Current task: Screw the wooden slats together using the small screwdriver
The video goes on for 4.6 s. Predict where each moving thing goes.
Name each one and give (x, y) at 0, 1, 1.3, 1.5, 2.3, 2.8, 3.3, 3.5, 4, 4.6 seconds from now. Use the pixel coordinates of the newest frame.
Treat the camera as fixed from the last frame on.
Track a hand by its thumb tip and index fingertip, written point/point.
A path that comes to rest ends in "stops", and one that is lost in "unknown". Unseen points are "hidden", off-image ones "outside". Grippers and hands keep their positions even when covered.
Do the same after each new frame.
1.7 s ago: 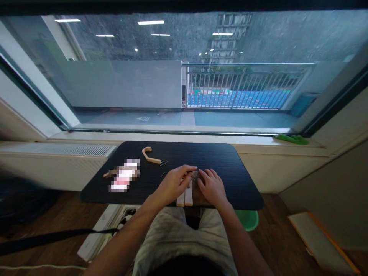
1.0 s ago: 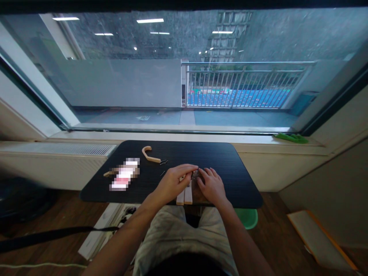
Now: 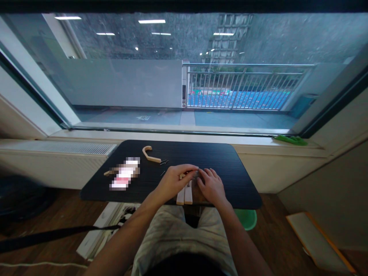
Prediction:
left hand: (194, 173)/(199, 170) (195, 175)/(195, 167) (194, 174)/(195, 168) (193, 174)/(195, 168) (190, 174)/(194, 161) (189, 174)/(195, 167) (192, 175)/(196, 167) (190, 173)/(195, 165) (189, 175)/(193, 166) (189, 175)/(192, 167)

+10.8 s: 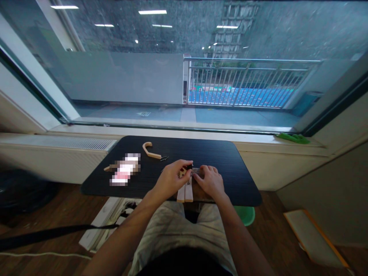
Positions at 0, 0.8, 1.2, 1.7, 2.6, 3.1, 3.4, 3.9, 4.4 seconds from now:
right hand: (195, 174)/(200, 170) (195, 174)/(200, 170) (197, 174)/(200, 170) (196, 174)/(200, 170) (201, 172)/(200, 170) (208, 172)/(200, 168) stops

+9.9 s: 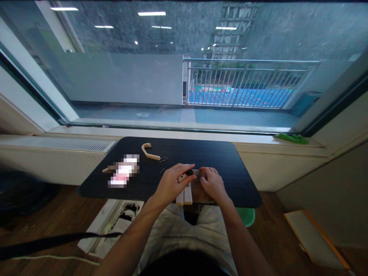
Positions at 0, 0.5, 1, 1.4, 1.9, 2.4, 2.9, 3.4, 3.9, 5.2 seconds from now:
left hand: (194, 175)/(195, 166) (192, 174)/(194, 167) (190, 174)/(193, 167) (190, 174)/(192, 167) (187, 173)/(191, 167) (191, 173)/(192, 164) (191, 175)/(191, 167) (191, 174)/(193, 166) (188, 173)/(192, 164) (194, 174)/(197, 165)

